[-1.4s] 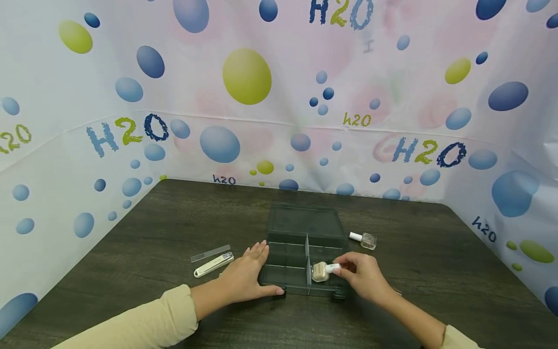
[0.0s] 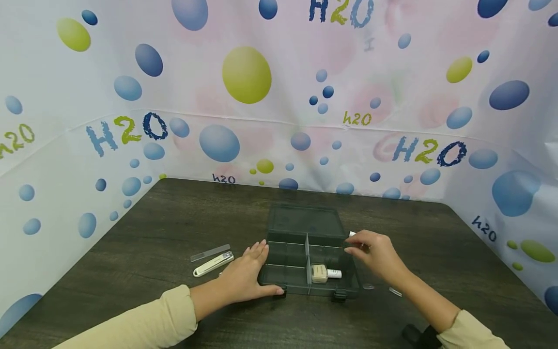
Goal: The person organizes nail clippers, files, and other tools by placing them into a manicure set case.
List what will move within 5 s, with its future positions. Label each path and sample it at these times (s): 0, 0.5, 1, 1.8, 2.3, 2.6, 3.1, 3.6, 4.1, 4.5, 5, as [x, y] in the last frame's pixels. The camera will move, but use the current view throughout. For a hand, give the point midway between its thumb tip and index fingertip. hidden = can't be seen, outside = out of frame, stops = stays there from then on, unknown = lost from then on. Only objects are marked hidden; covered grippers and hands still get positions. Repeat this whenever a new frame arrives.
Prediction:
clear nail polish bottle: [352, 234] [352, 234] [352, 234] [366, 240] [368, 241] [370, 240] [371, 235] [369, 234] [358, 240] [349, 253] [343, 271]
right hand: [346, 250] [369, 229] [370, 232] [372, 244] [374, 242] [376, 242] [377, 239] [374, 237] [365, 242] [356, 253] [349, 269]

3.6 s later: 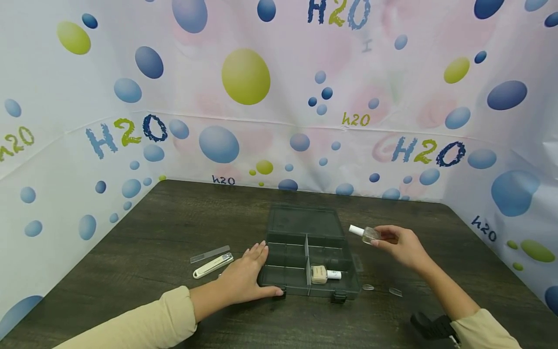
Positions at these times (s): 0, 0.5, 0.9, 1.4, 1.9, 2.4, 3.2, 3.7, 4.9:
clear nail polish bottle: [367, 234] [357, 240] [347, 253] [342, 271] [338, 280] stops
right hand: [373, 238] [364, 242] [355, 253] [348, 270] [341, 279] [342, 285] [341, 284] [359, 261] [368, 290]

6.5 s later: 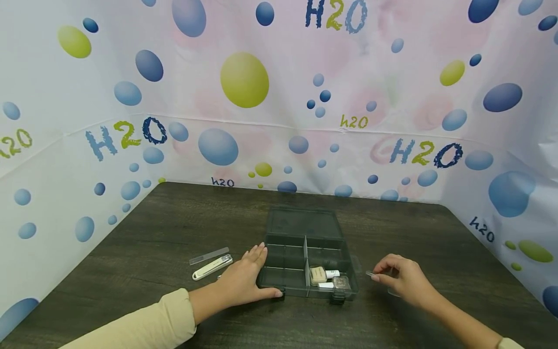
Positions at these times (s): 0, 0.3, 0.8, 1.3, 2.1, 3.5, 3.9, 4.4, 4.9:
clear artificial nail tip: [371, 274] [368, 263] [349, 251] [329, 243] [317, 254] [318, 259] stops
right hand: [373, 278] [371, 267] [353, 255] [334, 248] [319, 256] [337, 243] [352, 248] [368, 270] [388, 289]

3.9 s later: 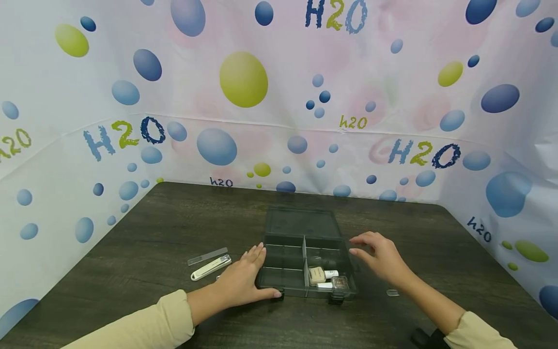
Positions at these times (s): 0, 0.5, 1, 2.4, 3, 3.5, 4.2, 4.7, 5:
clear artificial nail tip: [392, 293] [392, 293] [392, 293] [386, 286] [374, 268] [354, 255] [333, 243] [327, 246] [327, 251]
right hand: [350, 248] [367, 270] [386, 288] [389, 291] [377, 272] [358, 259] [336, 247] [330, 250] [330, 254]

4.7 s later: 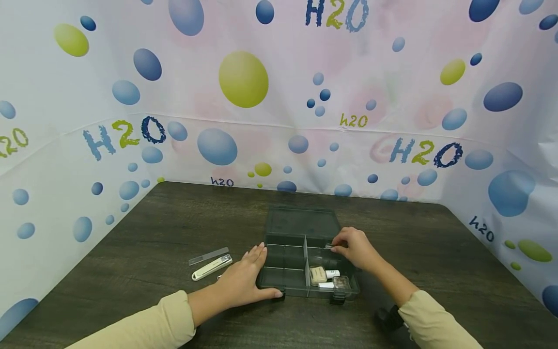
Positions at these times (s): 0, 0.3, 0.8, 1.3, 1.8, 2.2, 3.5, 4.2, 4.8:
right hand: [332, 250] [331, 254] [329, 251] [336, 244] [347, 266] [346, 272] [346, 273] unknown

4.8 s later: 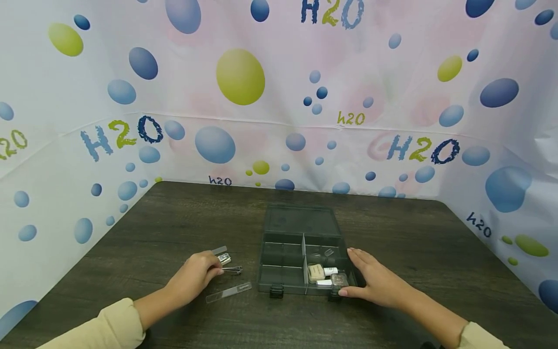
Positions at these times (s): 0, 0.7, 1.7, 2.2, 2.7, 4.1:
small silver nail clipper: [230, 269] [245, 251] [282, 262] [284, 271] stops
left hand: [222, 273] [235, 256] [275, 263] [279, 272] [273, 277] [229, 265]

